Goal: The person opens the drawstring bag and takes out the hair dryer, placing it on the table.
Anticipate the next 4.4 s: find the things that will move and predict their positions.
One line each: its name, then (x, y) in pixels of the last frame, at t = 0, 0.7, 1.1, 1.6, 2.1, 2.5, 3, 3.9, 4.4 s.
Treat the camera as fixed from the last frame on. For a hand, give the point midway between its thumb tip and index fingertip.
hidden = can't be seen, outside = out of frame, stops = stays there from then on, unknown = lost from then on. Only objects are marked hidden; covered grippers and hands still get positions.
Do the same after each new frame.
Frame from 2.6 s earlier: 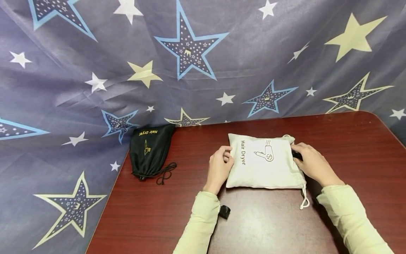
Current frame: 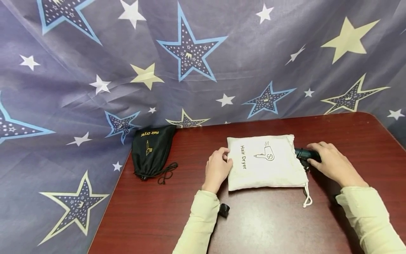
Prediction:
dark teal hair dryer: (300, 154) (297, 152) (295, 152) (298, 152) (300, 152) (299, 151) (300, 152) (308, 150) (313, 150)
left hand: (225, 154) (244, 157) (245, 163) (245, 164) (246, 157) (247, 163) (246, 164) (245, 164) (248, 162)
right hand: (300, 153) (288, 152) (289, 152) (297, 153) (297, 153) (292, 152) (297, 153) (310, 154) (315, 153)

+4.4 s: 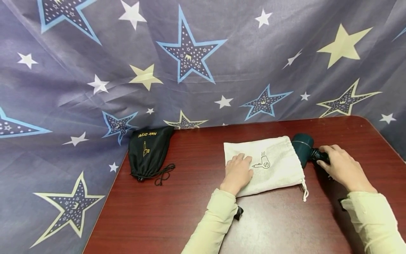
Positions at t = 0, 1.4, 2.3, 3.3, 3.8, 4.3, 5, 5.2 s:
dark teal hair dryer: (309, 152) (318, 152) (322, 149) (324, 143) (325, 140) stops
left hand: (246, 163) (253, 170) (261, 173) (257, 174) (256, 175) stops
right hand: (311, 155) (324, 157) (331, 154) (336, 151) (333, 149) (328, 146) (272, 147) (268, 153)

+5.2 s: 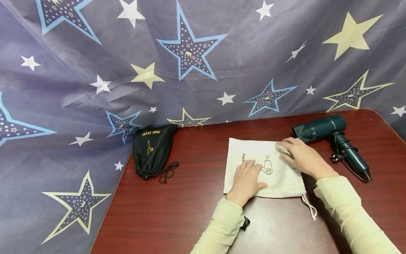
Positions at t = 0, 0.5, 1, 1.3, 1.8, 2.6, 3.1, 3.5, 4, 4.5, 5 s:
white drawstring bag: (264, 168) (264, 167) (263, 165) (262, 164) (261, 162) (259, 158) (261, 158) (263, 156) (264, 155) (266, 155) (270, 157)
right hand: (272, 150) (274, 157) (279, 161) (280, 163) (279, 163) (275, 162) (276, 163) (279, 165) (280, 165) (282, 166) (283, 174)

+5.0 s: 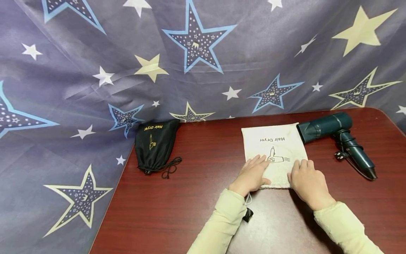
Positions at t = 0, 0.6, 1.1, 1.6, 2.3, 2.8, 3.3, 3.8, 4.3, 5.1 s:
left hand: (264, 171) (265, 168) (253, 163) (234, 162) (205, 162) (187, 160) (166, 153) (144, 148) (137, 150) (146, 157)
right hand: (289, 171) (287, 170) (261, 164) (241, 161) (215, 159) (194, 161) (177, 159) (156, 155) (146, 154) (147, 161)

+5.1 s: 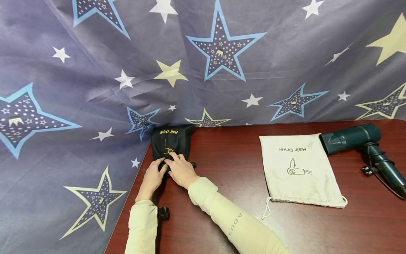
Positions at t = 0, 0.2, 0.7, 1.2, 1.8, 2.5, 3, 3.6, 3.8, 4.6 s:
black drawstring bag: (171, 149) (171, 149) (171, 149) (174, 150) (179, 153) (185, 154) (188, 155) (194, 156) (195, 156) (203, 157)
left hand: (161, 160) (161, 160) (163, 160) (166, 162) (170, 164) (177, 166) (180, 167) (185, 168) (187, 169) (195, 170)
right hand: (163, 165) (163, 165) (163, 165) (166, 166) (170, 168) (177, 170) (180, 172) (186, 174) (187, 174) (194, 174)

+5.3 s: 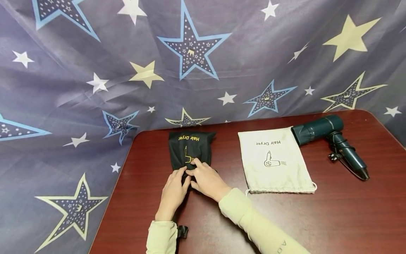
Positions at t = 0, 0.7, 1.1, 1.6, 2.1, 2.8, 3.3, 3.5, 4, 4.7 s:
black drawstring bag: (190, 157) (197, 157) (201, 155) (208, 154) (211, 153) (215, 152) stops
left hand: (184, 171) (191, 169) (195, 168) (202, 167) (207, 166) (210, 166) (206, 170) stops
right hand: (184, 175) (190, 174) (195, 173) (202, 173) (207, 172) (210, 170) stops

